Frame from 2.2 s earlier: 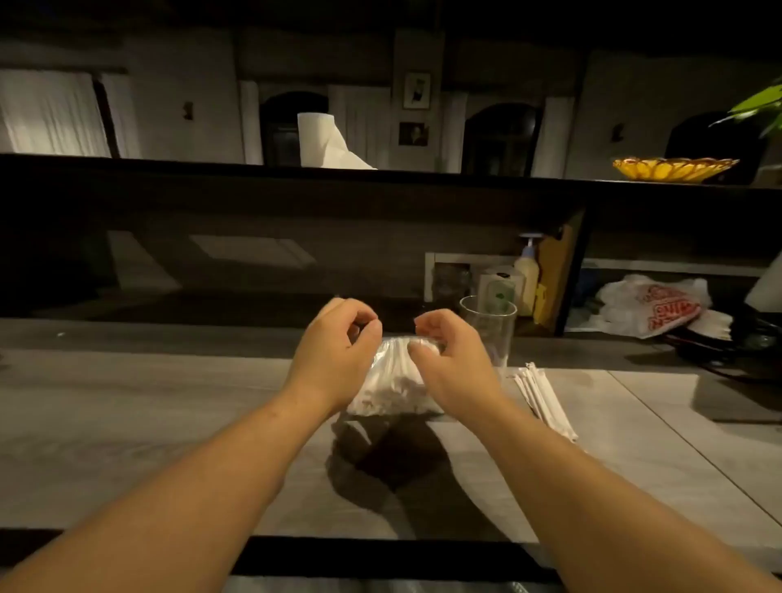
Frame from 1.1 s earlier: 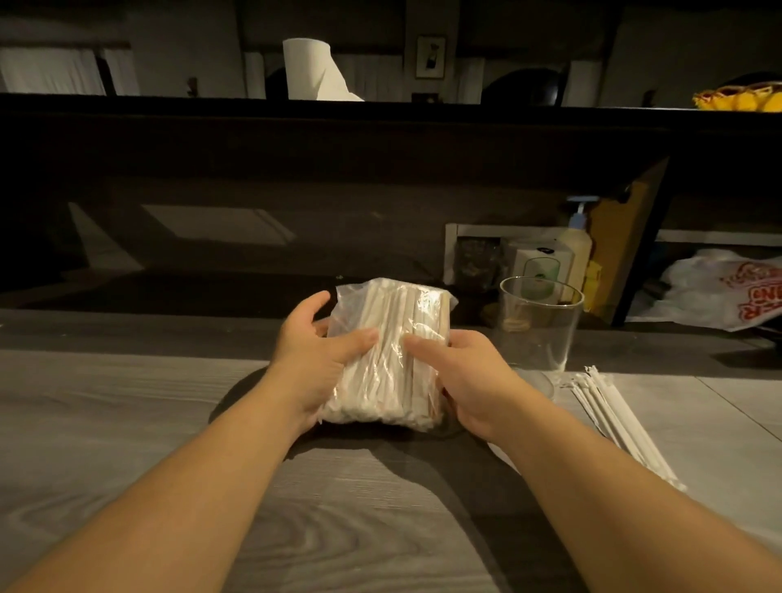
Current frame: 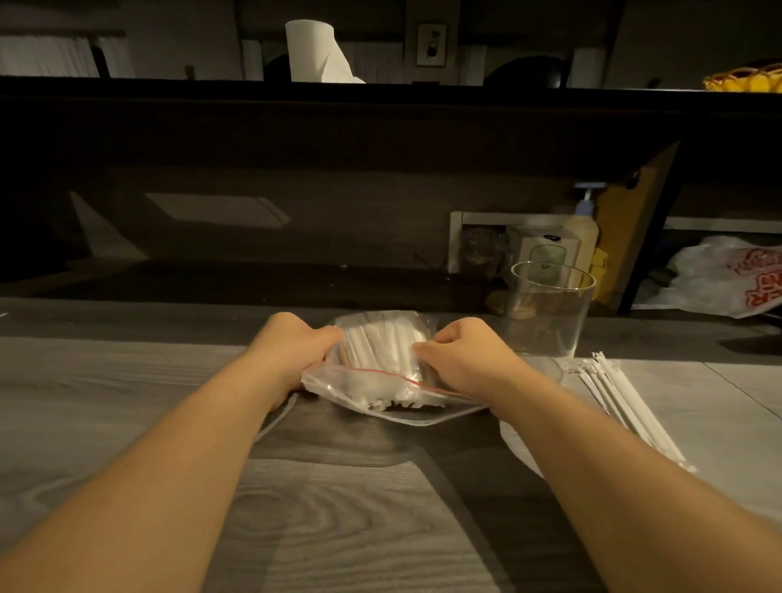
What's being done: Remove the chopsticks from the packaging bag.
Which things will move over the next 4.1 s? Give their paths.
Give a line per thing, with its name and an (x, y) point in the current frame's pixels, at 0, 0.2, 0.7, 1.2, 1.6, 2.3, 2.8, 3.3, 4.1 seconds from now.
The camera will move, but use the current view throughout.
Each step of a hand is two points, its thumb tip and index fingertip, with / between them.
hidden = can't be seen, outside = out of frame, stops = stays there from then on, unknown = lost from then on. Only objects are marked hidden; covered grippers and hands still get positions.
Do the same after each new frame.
clear plastic zip bag: (385, 364) (396, 369) (400, 336) (413, 294) (410, 312) (414, 258) (411, 253) (402, 185) (356, 224)
large bundle of wrapped chopsticks: (385, 362) (396, 366) (398, 322) (410, 318) (412, 342) (411, 328) (412, 336) (414, 341) (475, 372)
left hand: (340, 332)/(333, 356) (378, 355)/(361, 378) (351, 288)/(374, 299) (350, 261)/(371, 253) (363, 280)/(386, 274) (351, 260)/(375, 258) (365, 251)/(370, 247) (350, 208)/(357, 202) (298, 223)/(305, 234)
right hand: (415, 353)/(432, 377) (416, 345)/(438, 369) (438, 302)/(431, 313) (466, 256)/(451, 259) (458, 313)/(441, 328) (460, 266)/(451, 271) (452, 250)/(443, 255) (449, 193)/(442, 195) (390, 267)/(394, 253)

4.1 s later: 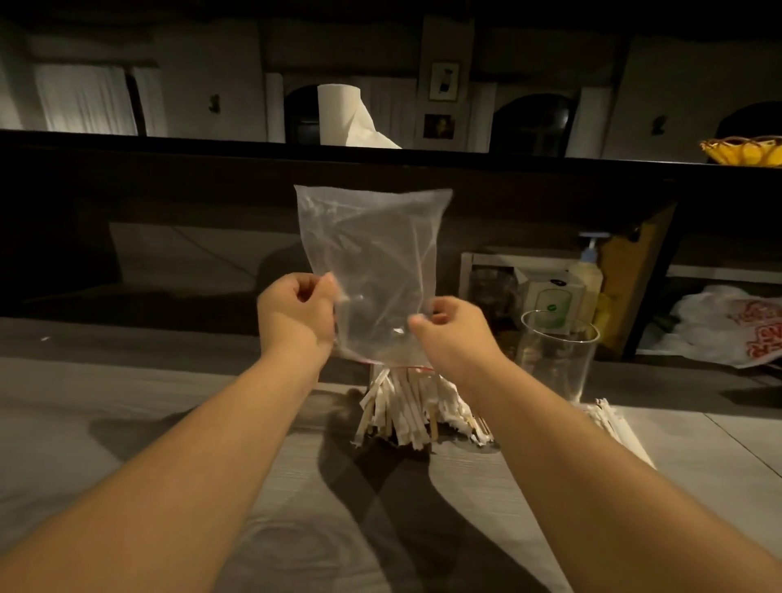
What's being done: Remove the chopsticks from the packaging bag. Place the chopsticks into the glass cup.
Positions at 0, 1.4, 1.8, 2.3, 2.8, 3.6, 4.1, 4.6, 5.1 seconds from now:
clear plastic zip bag: (376, 271) (303, 333) stops
small bunch of white wrapped chopsticks: (617, 430) hidden (623, 458) (630, 442) (647, 384) (601, 384) (581, 399) (623, 361) (622, 256)
small bunch of wrapped chopsticks: hidden hidden (438, 416) (418, 411) (413, 392) (480, 400) (479, 383) (482, 333) (522, 235)
left hand: (325, 272)/(331, 281) (470, 395)/(435, 358) (495, 398)/(471, 390) (436, 378)/(434, 366) (448, 341)/(442, 351) (541, 357)/(541, 353) (519, 358)/(530, 347) (511, 293)/(514, 348) (543, 182)/(547, 225)
right hand: (407, 313)/(410, 299) (583, 388)/(581, 387) (589, 429)/(597, 422) (598, 409)/(611, 419) (620, 337)/(606, 348) (558, 338)/(544, 359) (549, 346)/(542, 363) (609, 313)/(583, 345) (626, 206)/(596, 233)

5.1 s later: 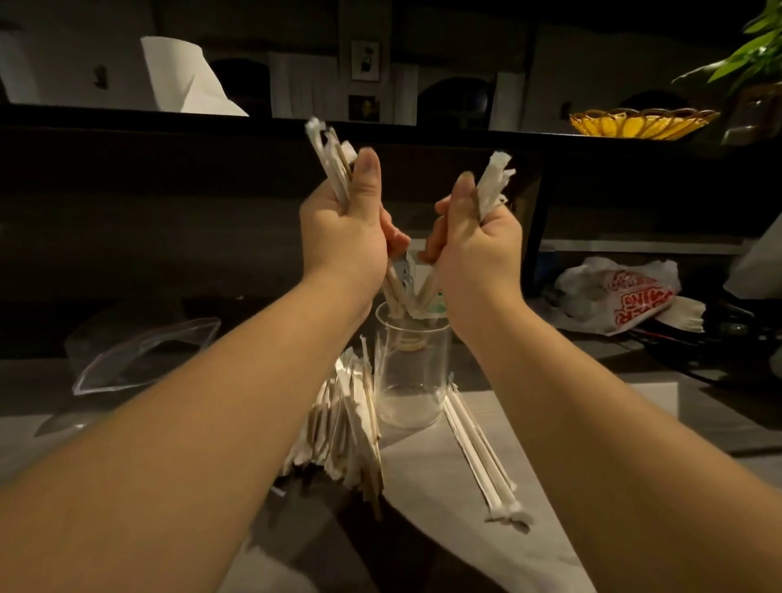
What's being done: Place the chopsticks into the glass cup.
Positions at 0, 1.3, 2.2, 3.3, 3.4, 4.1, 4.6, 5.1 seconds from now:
large bundle of wrapped chopsticks: (342, 422) (342, 422) (342, 422) (342, 422) (342, 422) (342, 422) (342, 422) (304, 427)
small bunch of white wrapped chopsticks: (462, 232) (421, 351) (421, 351) (421, 351) (421, 351) hidden hidden hidden
small bunch of wrapped chopsticks: (360, 214) (394, 342) (394, 342) (394, 342) (394, 342) hidden hidden hidden
small bunch of white wrapped chopsticks: (481, 455) (460, 440) (427, 385) (485, 267) (474, 282) (429, 337) stops
small bunch of wrapped chopsticks: hidden (276, 435) (228, 354) (334, 226) (362, 267) (391, 324) stops
left hand: (364, 148)/(381, 201) (305, 395)/(292, 405) (249, 313)/(257, 340) (312, 166)/(353, 210) (355, 203)/(386, 244) (323, 278)/(340, 291) (267, 385)/(267, 406) (297, 393)/(267, 417)
right hand: (463, 176)/(438, 209) (458, 454)/(458, 429) (398, 355)/(401, 389) (493, 224)/(460, 261) (473, 240)/(451, 279) (445, 284)/(450, 294) (364, 409)/(385, 406) (300, 409)/(355, 396)

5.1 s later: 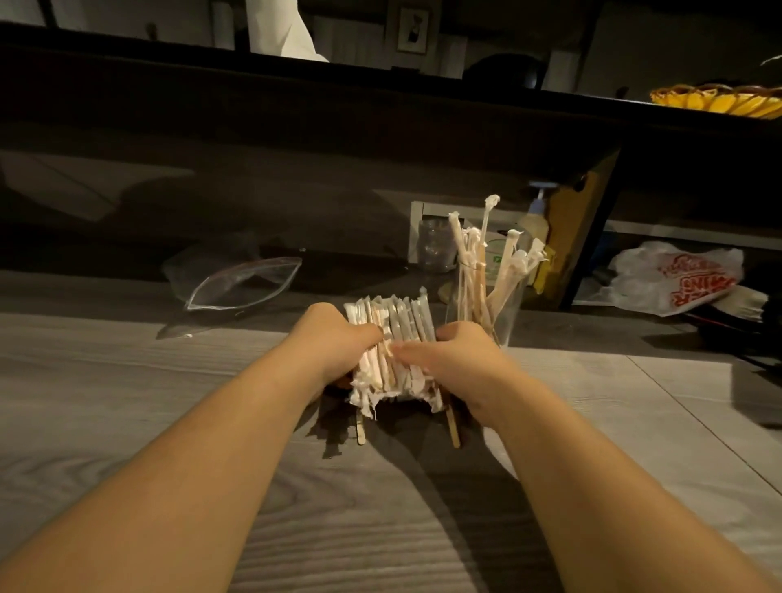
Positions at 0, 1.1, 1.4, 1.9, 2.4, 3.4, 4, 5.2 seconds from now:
small bunch of wrapped chopsticks: (362, 355) (339, 310) (330, 269) (356, 303) (454, 177) (475, 286) (473, 285) hidden
small bunch of wrapped chopsticks: (425, 352) (457, 318) (487, 280) (492, 308) (575, 182) (521, 272) (517, 275) hidden
left hand: (377, 328)/(353, 343) (355, 269)/(357, 295) (360, 229)/(356, 266) (385, 244)/(375, 288) (468, 114)/(469, 179) (476, 220)/(481, 242) (387, 264)/(394, 283) (345, 316)/(343, 316)
right hand: (385, 338)/(424, 339) (435, 292)/(429, 307) (448, 253)/(449, 296) (454, 268)/(460, 307) (568, 130)/(545, 193) (513, 223)/(502, 254) (465, 275)/(532, 244) (397, 325)/(412, 331)

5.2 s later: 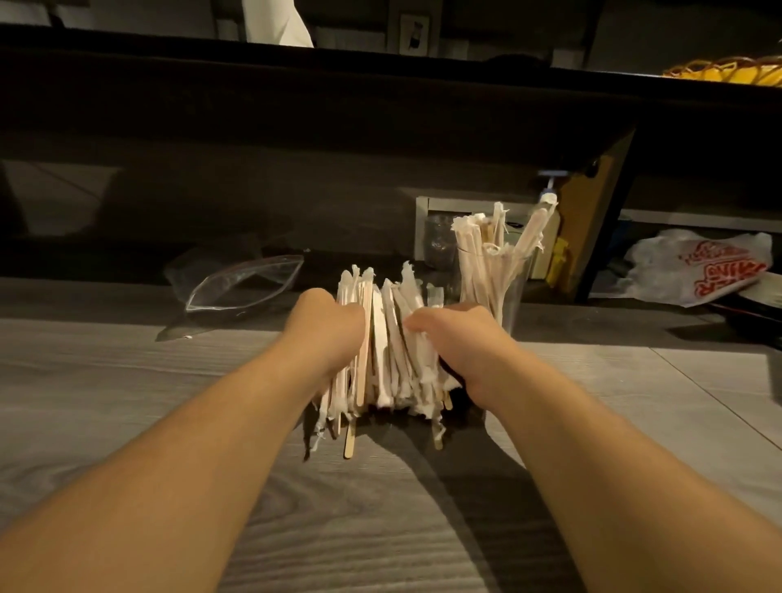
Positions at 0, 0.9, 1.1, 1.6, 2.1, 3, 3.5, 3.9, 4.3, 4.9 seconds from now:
large bundle of wrapped chopsticks: (385, 348) (399, 370) stops
small bunch of wrapped chopsticks: (346, 348) (323, 245) (331, 292) (330, 238) (467, 120) (474, 260) (481, 272) (483, 271) hidden hidden
small bunch of wrapped chopsticks: (424, 348) (469, 257) (453, 292) (512, 251) (593, 126) (558, 200) (510, 250) (515, 254) hidden hidden
left hand: (348, 313)/(346, 313) (343, 209)/(349, 247) (353, 247)/(356, 257) (351, 180)/(361, 233) (494, 57)/(489, 131) (487, 202)/(489, 237) (483, 202)/(496, 224) (438, 199)/(455, 221) (348, 271)/(358, 294) (372, 336)/(361, 346)
right hand: (402, 320)/(418, 326) (435, 243)/(432, 271) (423, 268)/(421, 287) (490, 214)/(486, 264) (573, 90)/(549, 147) (550, 159)/(532, 206) (500, 204)/(490, 242) (503, 213)/(547, 197) (405, 313)/(416, 313) (403, 342)/(411, 354)

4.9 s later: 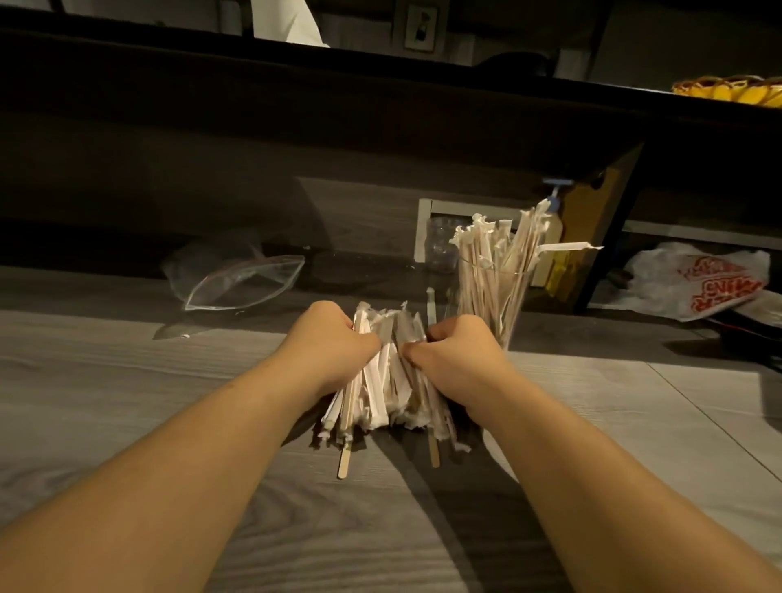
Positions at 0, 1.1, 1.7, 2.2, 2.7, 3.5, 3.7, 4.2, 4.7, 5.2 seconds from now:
small bunch of wrapped chopsticks: (351, 373) (339, 344) (341, 304) (357, 282) (475, 151) (475, 252) (476, 265) stops
small bunch of wrapped chopsticks: (425, 373) (450, 334) (458, 311) (479, 286) (586, 177) (529, 249) (520, 263) stops
left hand: (373, 343)/(361, 353) (350, 302)/(344, 309) (367, 254)/(373, 269) (383, 232)/(387, 277) (493, 83)/(501, 151) (493, 186)/(494, 236) (497, 196)/(484, 234) (480, 222)/(460, 207) (380, 286)/(388, 290) (371, 329)/(362, 332)
right hand: (404, 349)/(411, 361) (430, 312)/(428, 320) (429, 284)/(426, 290) (449, 260)/(448, 303) (590, 142)/(558, 172) (530, 207)/(520, 233) (521, 226)/(511, 245) (532, 272)/(552, 247) (410, 314)/(418, 298) (392, 348)/(401, 342)

